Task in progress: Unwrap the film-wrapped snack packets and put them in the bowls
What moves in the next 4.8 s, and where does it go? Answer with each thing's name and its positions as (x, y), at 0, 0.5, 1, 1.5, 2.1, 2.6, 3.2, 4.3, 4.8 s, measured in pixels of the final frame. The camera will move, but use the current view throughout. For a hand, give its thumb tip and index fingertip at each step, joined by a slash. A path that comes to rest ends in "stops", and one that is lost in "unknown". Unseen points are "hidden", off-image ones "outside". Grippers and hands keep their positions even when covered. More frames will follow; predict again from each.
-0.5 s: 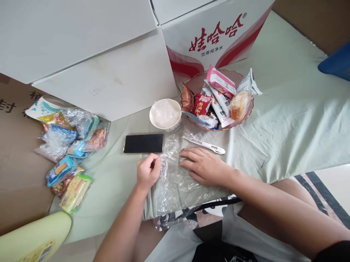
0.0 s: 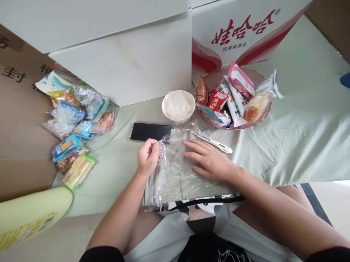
clear plastic film sheet: (174, 164) (182, 155) (179, 154) (182, 149) (182, 153) (178, 146) (183, 153) (199, 169) (175, 165)
left hand: (157, 142)/(158, 146) (178, 175)/(181, 163) (168, 178)/(169, 158) (171, 163)/(176, 163) (181, 191)/(175, 153) (142, 150)/(148, 150) (161, 160)/(155, 173) (175, 175)/(183, 151) (177, 161)/(180, 166)
right hand: (194, 166)/(182, 156) (191, 161)/(185, 151) (199, 154)/(197, 156) (205, 147)/(203, 147) (210, 142)/(209, 141) (206, 142)/(210, 143) (214, 140)/(214, 131) unknown

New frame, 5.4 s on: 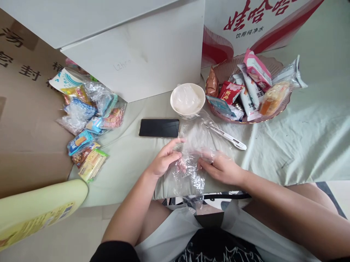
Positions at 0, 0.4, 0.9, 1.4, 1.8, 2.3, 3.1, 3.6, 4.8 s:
clear plastic film sheet: (191, 164) (187, 173) (185, 173) (187, 172) (188, 171) (188, 171) (184, 172) (186, 172) (189, 156)
left hand: (184, 154)/(187, 143) (187, 159)/(188, 162) (187, 158)/(184, 161) (188, 158)/(187, 162) (188, 158)/(188, 161) (190, 158)/(189, 162) (181, 148)/(182, 162) (178, 147)/(173, 160) (178, 148)/(173, 133)
right hand: (200, 162)/(190, 162) (201, 166)/(185, 169) (200, 165)/(186, 162) (201, 166)/(188, 161) (202, 166)/(189, 162) (202, 166)/(189, 162) (202, 164)/(191, 162) (213, 158)/(200, 162) (203, 155)/(200, 158)

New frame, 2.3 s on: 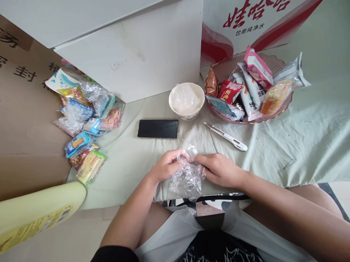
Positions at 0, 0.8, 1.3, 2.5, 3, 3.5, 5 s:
clear plastic film sheet: (188, 173) (183, 174) (186, 174) (189, 157) (190, 156) (189, 160) (190, 160)
left hand: (189, 160)/(188, 163) (180, 150)/(182, 164) (177, 149)/(172, 162) (177, 150)/(172, 134) (178, 150)/(177, 147) (178, 152)/(176, 156) (192, 166)/(194, 159)
right hand: (201, 168)/(188, 164) (201, 166)/(191, 163) (213, 159)/(199, 164) (203, 156)/(200, 159) (205, 149)/(201, 148) (202, 156)/(206, 151) (196, 178)/(201, 179)

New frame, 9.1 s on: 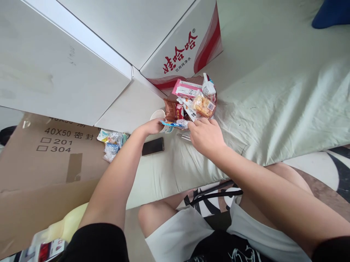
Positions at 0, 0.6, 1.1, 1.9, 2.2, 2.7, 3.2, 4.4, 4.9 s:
paper bowl with crumpled film: (159, 118) (162, 109) (252, 1) outside outside hidden hidden hidden hidden
pink glass bowl of snacks: (192, 103) (204, 98) (313, 49) (263, 5) outside (225, 20) stops
empty paper bowl with teal print: hidden hidden hidden hidden hidden hidden hidden (92, 154) (114, 158)
left hand: (167, 129)/(168, 128) (168, 117)/(171, 117) (240, 33)/(243, 23) (208, 87)/(211, 80) (208, 89)/(212, 81) (216, 87)/(215, 82) (151, 151)/(152, 161) (125, 163)/(126, 173) (128, 164)/(128, 169)
right hand: (192, 132)/(189, 131) (211, 121)/(211, 124) (301, 97)/(295, 102) (259, 40)/(257, 43) (249, 15)/(256, 10) (224, 88)/(226, 69) (216, 173)/(206, 160) (96, 155)/(89, 148) (127, 154)/(115, 140)

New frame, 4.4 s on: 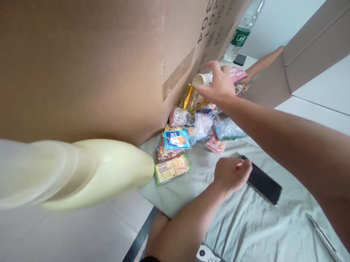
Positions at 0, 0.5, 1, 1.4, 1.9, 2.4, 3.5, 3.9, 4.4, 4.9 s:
empty paper bowl with teal print: (203, 80) (344, 184) (316, 203) stops
clear plastic bowl: hidden (243, 99) (243, 99) (229, 94) (229, 94) (235, 76) (242, 105) (295, 138) (305, 176) outside
film-wrapped pink packet: (237, 74) (237, 74) (237, 74) (237, 74) (237, 74) (230, 44) (235, 63) (284, 76) (293, 122) (298, 153)
film-wrapped green packet: hidden (222, 97) (222, 97) (222, 97) (222, 97) (228, 77) (237, 100) (286, 133) (270, 146) (260, 154)
film-wrapped brown packet: hidden (220, 86) (220, 86) (220, 86) (220, 86) (219, 65) (222, 84) (256, 102) (274, 139) (288, 168)
left hand: (249, 160)/(235, 172) (234, 159)/(232, 167) (246, 162)/(244, 170) (241, 163)/(240, 170) (245, 165)/(244, 173) (247, 165)/(246, 173) (245, 164)/(242, 171) (239, 158)/(239, 165) (238, 157)/(239, 161) (275, 187)/(270, 178)
right hand: (201, 86)/(207, 68) outside (281, 163)/(274, 141) (224, 112)/(222, 108) (227, 111)/(226, 110) (236, 89)/(236, 88) (270, 119)/(252, 121) (345, 171)/(308, 167) outside/(349, 200) outside

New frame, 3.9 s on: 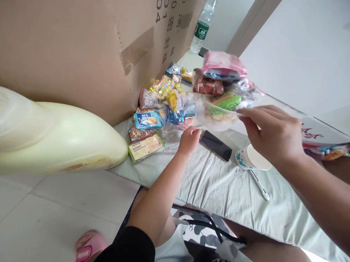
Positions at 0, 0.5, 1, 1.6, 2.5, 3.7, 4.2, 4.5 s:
clear plastic bowl: (221, 102) (234, 132) (331, 171) (302, 174) stops
white utility knife: (259, 185) (259, 185) (259, 185) (273, 187) (280, 209) (315, 210) stops
light blue biscuit packet: hidden hidden (230, 152) (240, 160) (245, 182) (249, 185) (251, 195) (257, 196)
clear film wrapper: hidden hidden (230, 152) (239, 159) (245, 180) (252, 199) (244, 188) (244, 195)
film-wrapped pink packet: (223, 65) (233, 103) (240, 127) stops
film-wrapped green packet: (225, 106) (220, 120) (216, 130) stops
film-wrapped brown packet: (208, 85) (223, 116) (234, 138) stops
left hand: (199, 131)/(199, 136) (198, 130)/(199, 133) (223, 148)/(220, 143) (239, 164)/(233, 155) (244, 185)/(238, 170) (251, 192)/(250, 184) (239, 173)/(234, 162) (240, 184)/(232, 188)
right hand: (243, 117)/(231, 122) (254, 141)/(254, 141) (335, 193)/(328, 189) (270, 197)/(273, 187) (270, 213)/(265, 200) (257, 212)/(248, 207) (277, 219)/(271, 207) (290, 211)/(279, 205)

